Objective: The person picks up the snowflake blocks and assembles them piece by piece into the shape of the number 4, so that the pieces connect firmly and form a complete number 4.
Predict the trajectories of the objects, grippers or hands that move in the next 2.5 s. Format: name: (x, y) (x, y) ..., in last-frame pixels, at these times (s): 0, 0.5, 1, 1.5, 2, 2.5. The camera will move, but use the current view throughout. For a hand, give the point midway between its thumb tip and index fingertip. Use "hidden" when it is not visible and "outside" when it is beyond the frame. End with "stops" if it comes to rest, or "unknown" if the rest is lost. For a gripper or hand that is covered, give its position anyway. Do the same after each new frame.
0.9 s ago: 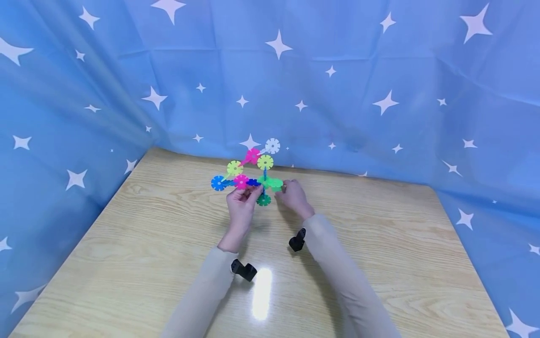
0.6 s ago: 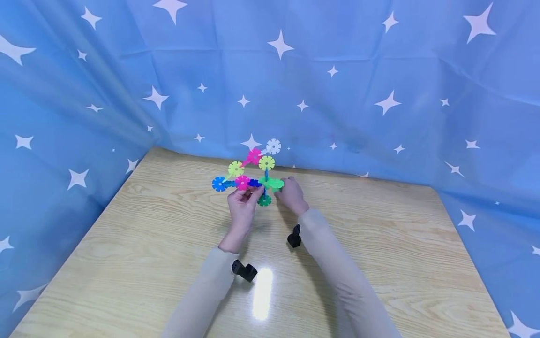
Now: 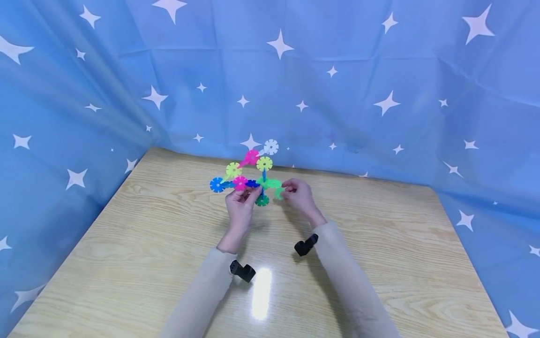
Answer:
multicolored snowflake block assembly: (251, 177) (255, 177) (256, 178) (258, 180) (266, 183) (280, 191)
green snowflake block: (279, 192) (291, 186) (290, 186) (290, 188) (298, 192) (313, 197)
left hand: (267, 187) (270, 188) (270, 188) (273, 191) (281, 196) (268, 208)
right hand: (289, 190) (303, 184) (301, 184) (300, 186) (294, 190) (307, 197)

